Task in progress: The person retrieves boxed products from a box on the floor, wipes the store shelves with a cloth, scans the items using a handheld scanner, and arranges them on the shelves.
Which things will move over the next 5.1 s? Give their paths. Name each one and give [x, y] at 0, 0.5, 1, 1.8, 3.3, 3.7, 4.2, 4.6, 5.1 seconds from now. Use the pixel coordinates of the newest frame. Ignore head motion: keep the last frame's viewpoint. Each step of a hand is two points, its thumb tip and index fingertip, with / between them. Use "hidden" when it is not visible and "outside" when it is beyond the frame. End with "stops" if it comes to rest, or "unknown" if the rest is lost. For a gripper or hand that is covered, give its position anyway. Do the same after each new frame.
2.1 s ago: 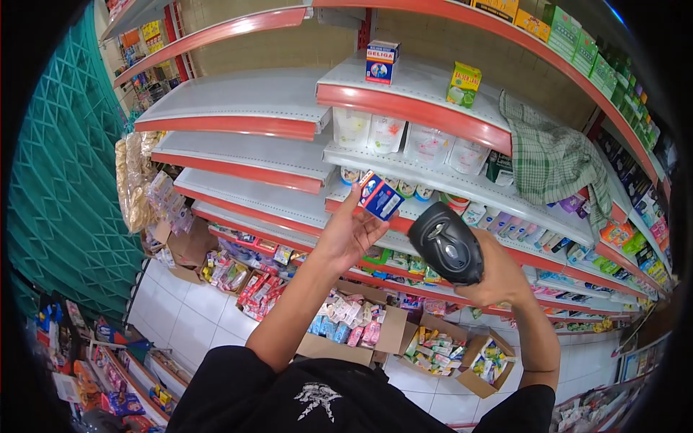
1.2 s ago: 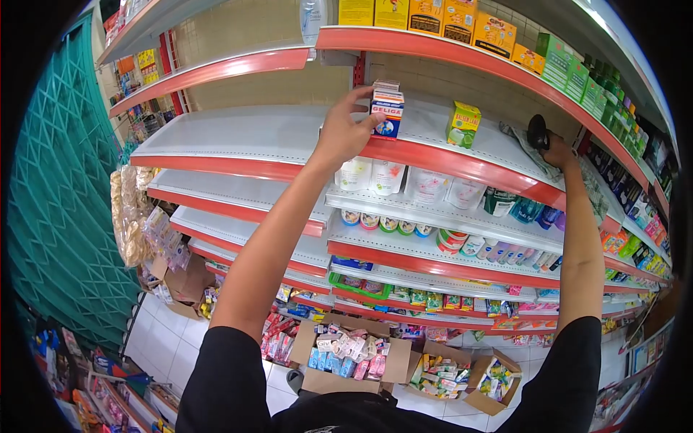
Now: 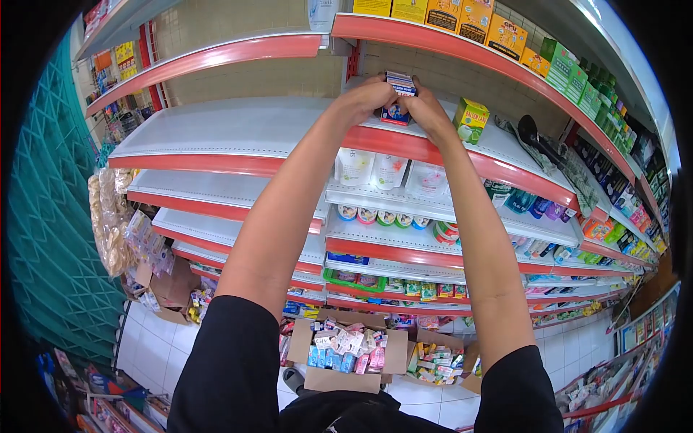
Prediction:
small blue and white Geliga balm box: hidden hidden hidden hidden [169, 311] [152, 346] [235, 373] [304, 368] [389, 364]
left hand: [392, 100]/[403, 91] [399, 67]/[419, 77] [386, 67]/[402, 82] [208, 393]/[210, 391] [156, 333]/[163, 333] [151, 344]/[153, 344] [230, 371]/[236, 361] [302, 368]/[303, 355] [388, 367]/[382, 355]
right hand: [401, 103]/[398, 87] [407, 100]/[408, 85] [407, 95]/[396, 90] [293, 371]/[294, 372] [168, 316]/[166, 307] [157, 349]/[153, 337] [250, 382]/[253, 371] [391, 350]/[392, 342] [570, 159]/[571, 149]

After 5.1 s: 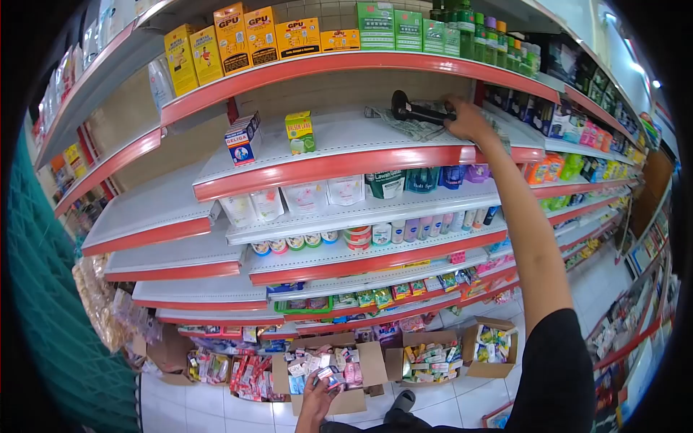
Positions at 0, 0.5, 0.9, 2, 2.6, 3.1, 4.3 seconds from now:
black handheld barcode scanner: [417, 110] [412, 97] [339, 100] [337, 113] [337, 113] [337, 113] [385, 98]
green checked cloth: [422, 126] [422, 126] [422, 126] [439, 215] [428, 266] [469, 124] [460, 126]
small blue and white Geliga balm box: [328, 378] [335, 384] [329, 370] [392, 286] [408, 293] [325, 308] [300, 304]
left hand: [326, 381]/[321, 371] [334, 386]/[327, 380] [327, 376]/[319, 366] [383, 291]/[371, 268] [406, 308]/[389, 290] [317, 317]/[308, 299] [277, 302]/[294, 296]
right hand: [446, 113]/[445, 102] [436, 104]/[438, 90] [349, 112]/[360, 104] [446, 250]/[455, 216] [428, 285]/[413, 279] [448, 100]/[464, 98] [405, 110]/[418, 118]

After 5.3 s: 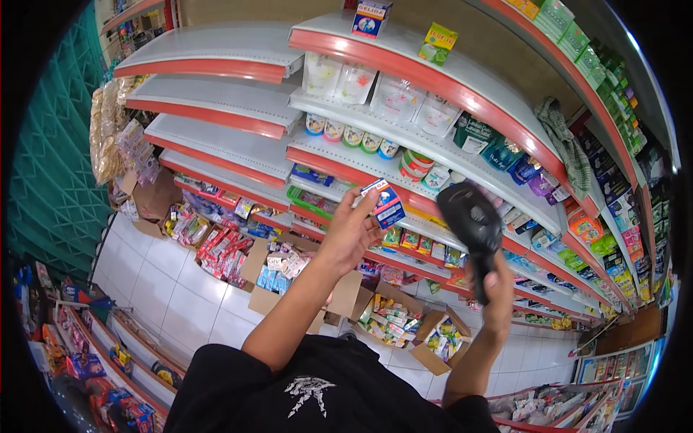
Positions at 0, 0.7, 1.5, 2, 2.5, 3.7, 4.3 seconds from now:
black handheld barcode scanner: [473, 227] [511, 84] [518, 96] stops
small blue and white Geliga balm box: [383, 204] [378, 144] [396, 26] [392, 24] [393, 27] hidden hidden
left hand: [374, 191]/[379, 194] [372, 149]/[360, 133] [390, 27]/[383, 22] [378, 29]/outside [377, 37]/outside [130, 303]/[134, 304] [157, 270]/[160, 272]
right hand: [487, 276]/[476, 248] [518, 93]/[525, 85] [398, 37]/[416, 19] [395, 36]/[412, 18] [395, 37]/[406, 32] [206, 276]/[209, 278] [177, 222]/[182, 213]

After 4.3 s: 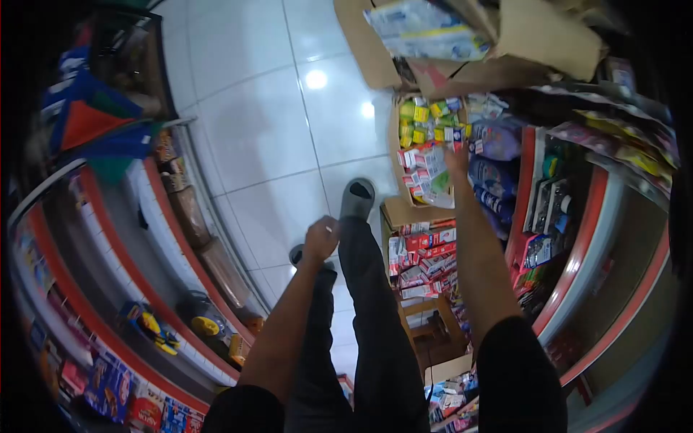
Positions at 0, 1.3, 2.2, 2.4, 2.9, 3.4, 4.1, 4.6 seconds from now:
small blue and white Geliga balm box: [456, 137] outside outside outside outside outside outside outside
left hand: [337, 224]/[336, 226] outside outside outside outside outside outside outside
right hand: [443, 143]/[461, 137] outside outside outside outside outside outside outside

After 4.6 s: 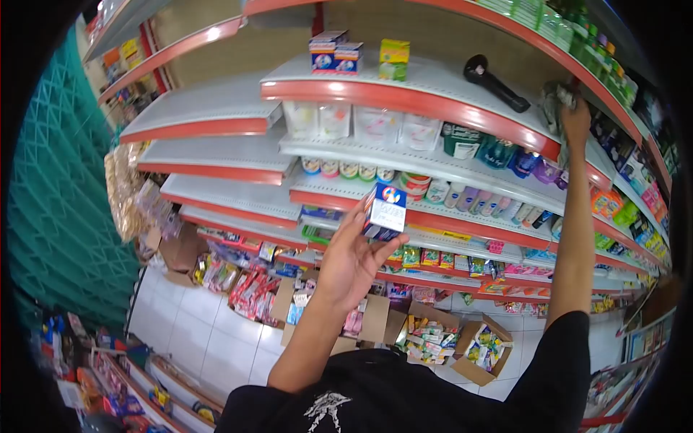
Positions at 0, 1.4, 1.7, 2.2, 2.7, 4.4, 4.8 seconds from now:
black handheld barcode scanner: [494, 83] [386, 256] [395, 243] [489, 71] [480, 73] hidden hidden
small blue and white Geliga balm box: [387, 211] [332, 211] [329, 212] [337, 80] [346, 63] hidden hidden
left hand: [359, 219]/[370, 199] [302, 206]/[327, 201] [299, 207]/[322, 202] [333, 95]/[310, 68] [355, 73]/[328, 56] [234, 359]/[241, 362] [196, 377]/[201, 379]
right hand: [564, 102]/[572, 87] [397, 273]/[384, 274] [407, 261]/[392, 263] [490, 89]/[499, 68] [491, 78]/[498, 65] [369, 410]/[373, 411] [295, 364]/[296, 365]

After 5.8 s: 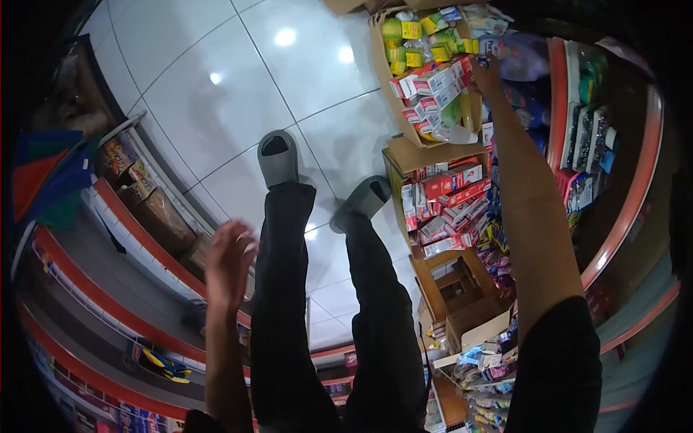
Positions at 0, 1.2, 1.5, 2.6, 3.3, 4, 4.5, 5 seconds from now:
small blue and white Geliga balm box: [483, 61] outside outside outside outside outside outside outside
left hand: [225, 239]/[239, 225] outside outside outside outside outside outside outside
right hand: [471, 60]/[486, 57] outside outside/[472, 427] outside outside outside outside outside

